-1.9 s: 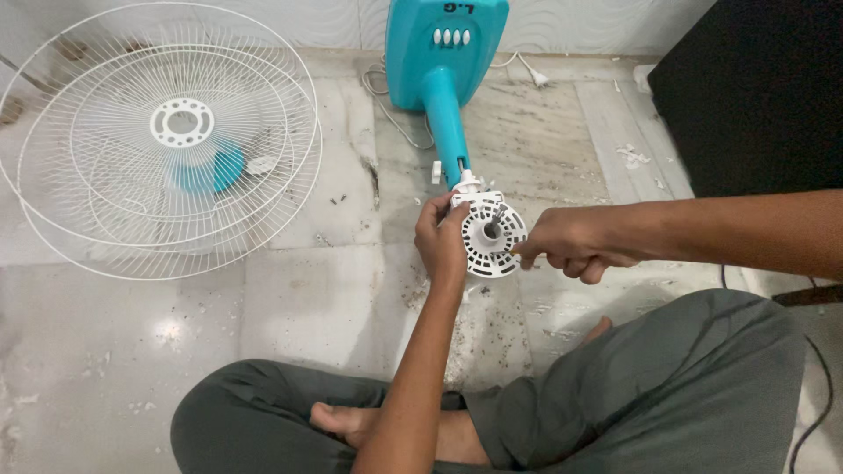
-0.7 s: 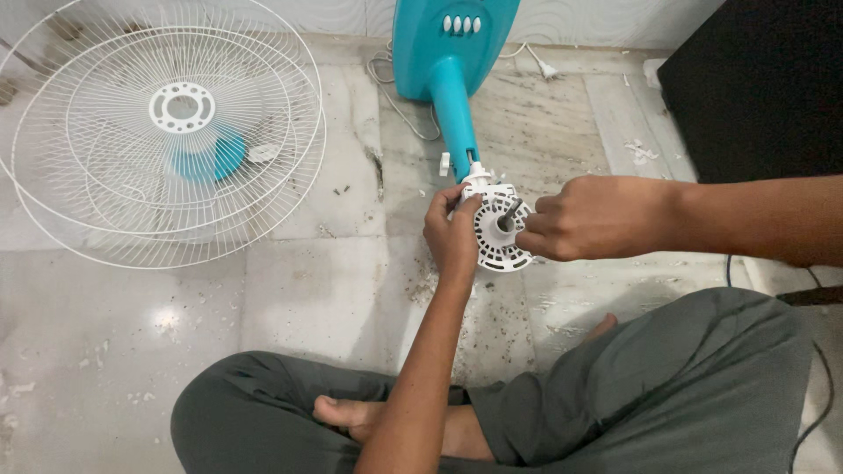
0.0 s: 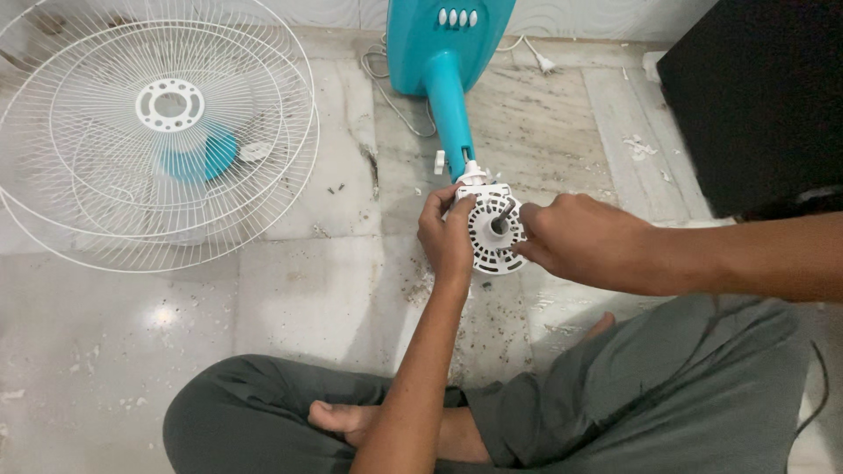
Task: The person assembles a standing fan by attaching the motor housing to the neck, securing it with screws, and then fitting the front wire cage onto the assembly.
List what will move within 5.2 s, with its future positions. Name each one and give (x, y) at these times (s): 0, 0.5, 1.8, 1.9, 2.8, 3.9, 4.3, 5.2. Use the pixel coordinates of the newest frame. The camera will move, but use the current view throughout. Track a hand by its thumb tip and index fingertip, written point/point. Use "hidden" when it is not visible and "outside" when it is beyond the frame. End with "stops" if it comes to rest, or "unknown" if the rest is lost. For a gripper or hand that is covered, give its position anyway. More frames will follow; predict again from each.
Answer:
right hand: (521, 253)/(546, 242) (531, 266)/(525, 230) (550, 260)/(546, 262) (519, 256)/(548, 263) (542, 260)/(528, 246) (517, 253)/(535, 258) (524, 258)/(539, 256) (550, 261)/(561, 259)

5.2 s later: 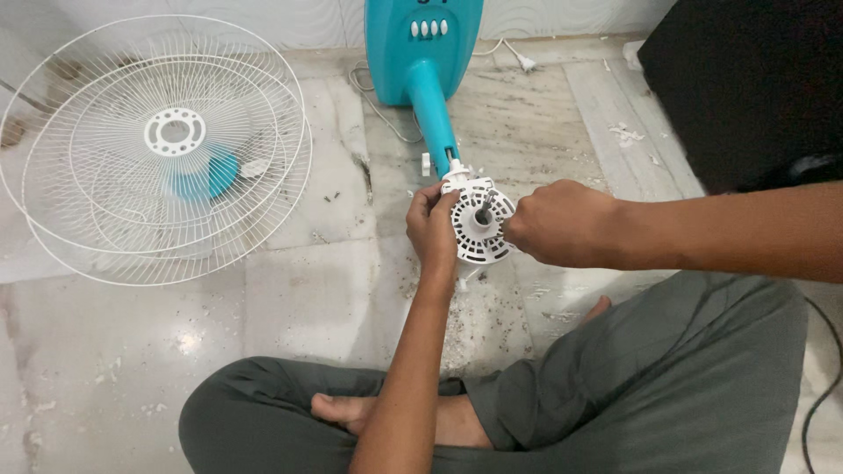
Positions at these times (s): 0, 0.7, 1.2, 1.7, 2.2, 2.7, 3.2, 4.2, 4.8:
white round motor housing: (481, 225) (479, 224) (474, 223) (480, 226) (486, 225) (489, 219) (492, 223) (506, 213) (495, 221)
yellow-handled screwdriver: hidden hidden hidden hidden (524, 228) (516, 203) (524, 210) hidden (531, 217)
left hand: (452, 193)/(449, 185) (452, 194)/(450, 183) (453, 195)/(451, 186) (454, 195)/(452, 186) (452, 197)/(438, 182) (459, 209)/(448, 189) (457, 220)/(451, 195) (476, 212)/(463, 182) (464, 219)/(454, 194)
right hand: (531, 243)/(542, 241) (532, 253)/(530, 254) (509, 245)/(508, 237) (512, 251)/(524, 247) (511, 229)/(526, 241) (505, 212)/(492, 202) (506, 220)/(504, 199) (522, 217)/(517, 190) (510, 220)/(506, 196)

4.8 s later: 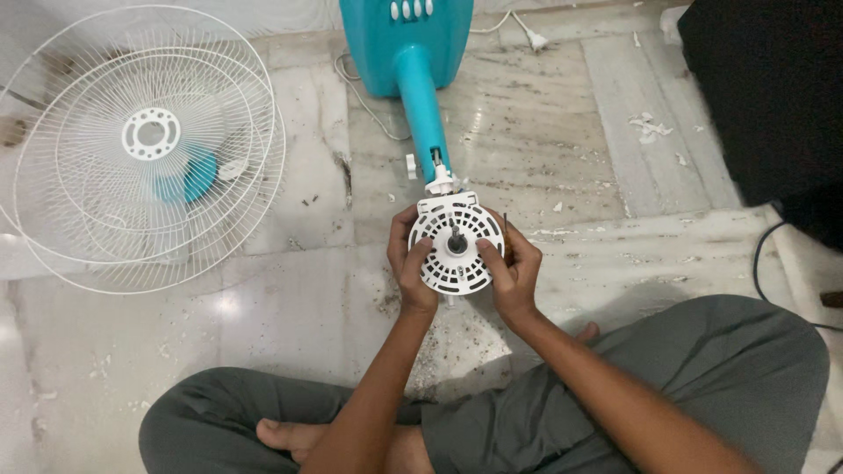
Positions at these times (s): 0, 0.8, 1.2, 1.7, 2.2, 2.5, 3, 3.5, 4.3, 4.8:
yellow-handled screwdriver: (507, 237) (510, 226) (529, 226) (520, 238) (532, 216) (536, 217) (527, 236) (499, 239) (477, 254) (478, 256)
small metal screw: (306, 203) (306, 203) hidden hidden hidden hidden hidden (394, 227) hidden hidden
left hand: (427, 240)/(422, 208) (385, 224)/(397, 204) (309, 220)/(293, 210) (297, 210)/(292, 204) (310, 216)/(301, 218) (314, 229)/(311, 228) (325, 241)/(322, 243) (396, 237)/(391, 223) (430, 232)/(428, 225) (430, 232)/(428, 223)
right hand: (481, 240)/(482, 210) (509, 227)/(480, 214) (534, 215)/(492, 221) (535, 212)/(495, 223) (536, 207)/(494, 219) (540, 206)/(496, 221) (501, 217)/(497, 222) (457, 235)/(466, 212) (458, 226)/(463, 226) (454, 226)/(461, 222)

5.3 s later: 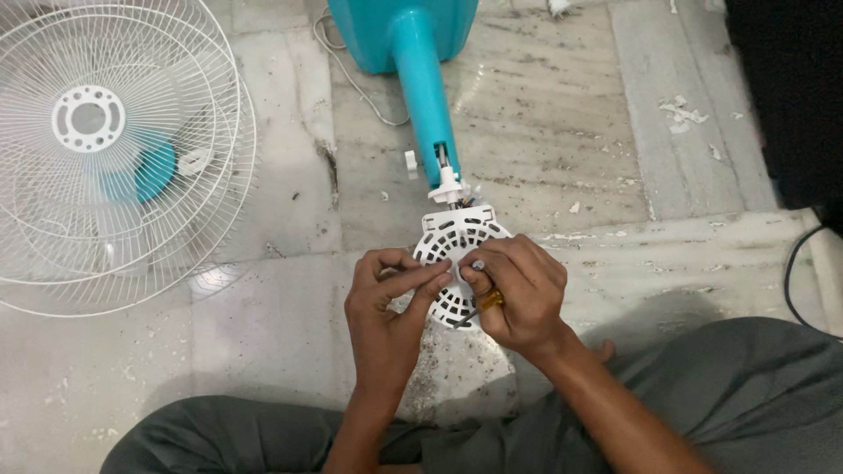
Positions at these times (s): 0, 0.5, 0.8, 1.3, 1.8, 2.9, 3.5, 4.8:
white round motor housing: (460, 270) (459, 268) (459, 268) (458, 267) (458, 272) (450, 288) (455, 279) (462, 276)
yellow-handled screwdriver: (487, 302) (485, 301) (487, 302) (483, 301) (483, 306) (466, 313) (474, 295) (489, 292)
left hand: (447, 278)/(442, 257) (451, 289)/(447, 265) (443, 283)/(442, 261) (449, 279)/(442, 257) (448, 285)/(438, 275) (421, 282)/(412, 278) (400, 261)/(407, 264) (436, 273)/(425, 260)
right hand: (461, 263)/(471, 261) (459, 263)/(472, 259) (463, 263)/(471, 261) (459, 264)/(470, 257) (462, 270)/(471, 265) (447, 279)/(459, 274) (452, 285)/(458, 267) (474, 265)/(475, 271)

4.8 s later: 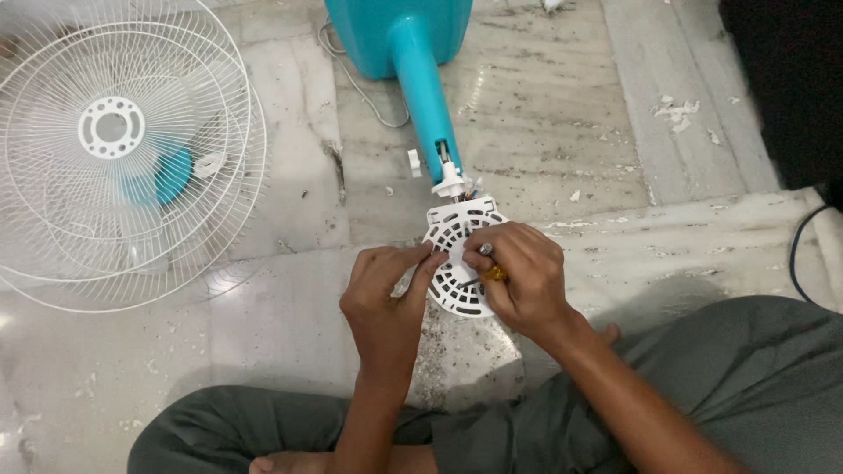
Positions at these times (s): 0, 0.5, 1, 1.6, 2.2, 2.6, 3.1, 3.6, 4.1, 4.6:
left hand: (439, 259)/(428, 247) (443, 267)/(444, 248) (448, 256)/(443, 242) (448, 271)/(447, 255) (443, 274)/(448, 257) (449, 279)/(454, 262) (452, 280)/(448, 244) (443, 275)/(446, 246) (447, 281)/(450, 265) (444, 282)/(435, 263)
right hand: (475, 250)/(476, 255) (467, 248)/(474, 245) (465, 253)/(473, 250) (466, 253)/(476, 248) (467, 253)/(478, 248) (467, 254)/(480, 249) (460, 254)/(478, 254) stops

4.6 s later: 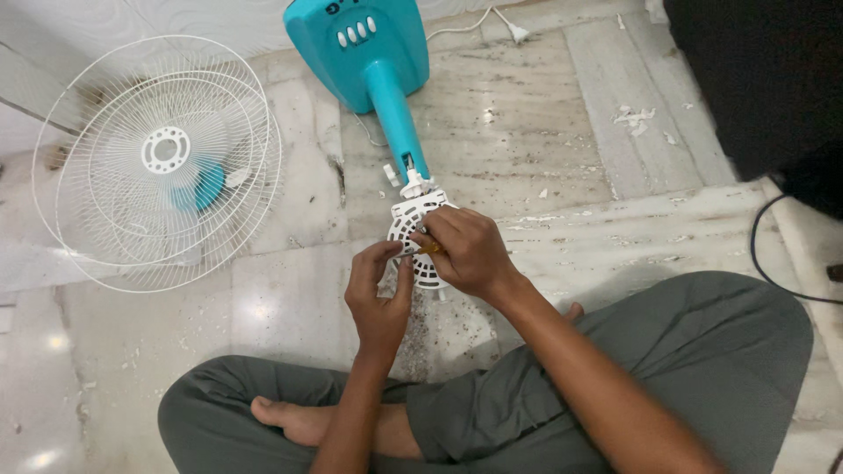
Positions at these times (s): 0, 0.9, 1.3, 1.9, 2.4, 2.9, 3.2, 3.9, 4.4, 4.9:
yellow-handled screwdriver: (428, 249) (459, 225) (404, 246) hidden hidden hidden hidden hidden hidden hidden
left hand: (405, 260)/(396, 243) (394, 254)/(372, 218) (399, 257)/(391, 221) stops
right hand: (412, 236)/(432, 234) (448, 235)/(461, 218) (431, 249)/(410, 236) (423, 249)/(416, 247) (424, 257)/(427, 247) (418, 242)/(379, 223) (409, 237)/(404, 223) (392, 239)/(383, 226) (408, 239)/(392, 220) (413, 236)/(426, 227)

